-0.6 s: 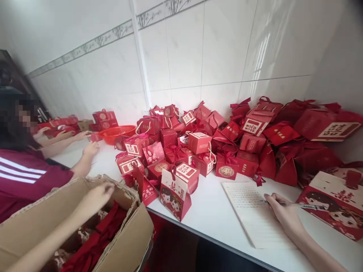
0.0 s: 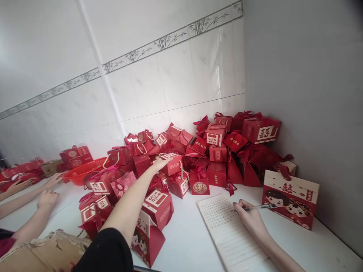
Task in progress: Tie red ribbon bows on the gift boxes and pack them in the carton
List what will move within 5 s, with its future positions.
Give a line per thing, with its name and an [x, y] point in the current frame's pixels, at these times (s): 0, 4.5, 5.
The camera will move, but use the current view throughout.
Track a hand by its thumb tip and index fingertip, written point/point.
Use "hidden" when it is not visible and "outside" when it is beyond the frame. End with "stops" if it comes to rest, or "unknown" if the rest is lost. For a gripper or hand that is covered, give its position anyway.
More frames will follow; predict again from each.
right hand: [235, 202]/[245, 213] [238, 211]/[247, 216] [238, 211]/[247, 216]

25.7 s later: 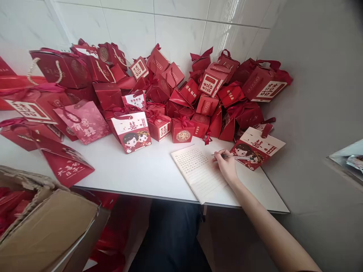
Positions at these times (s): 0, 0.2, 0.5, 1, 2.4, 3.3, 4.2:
red gift box with gold emblem and bow: [183, 131] [183, 131] [183, 131] [183, 131] [183, 131] [183, 132] outside
pen: [231, 156] [230, 156] [231, 163] [207, 159] [215, 155] [218, 159] hidden
right hand: [215, 151]/[219, 155] [214, 151]/[218, 155] [210, 155]/[216, 162] [191, 161]/[197, 168] [200, 152]/[208, 160] [203, 152]/[211, 160] unknown

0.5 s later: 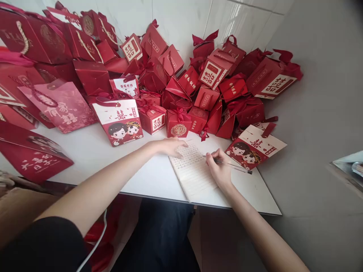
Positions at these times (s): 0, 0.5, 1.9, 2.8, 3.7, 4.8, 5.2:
pen: [228, 164] [203, 158] [211, 153] [214, 158] hidden [220, 165] [207, 158]
left hand: [186, 160]/[189, 148] [178, 164]/[190, 149] [181, 149]/[184, 145] [179, 129]/[180, 104] unknown
right hand: [206, 154]/[212, 162] [185, 159]/[191, 167] [195, 150]/[203, 159] [199, 150]/[207, 159] unknown

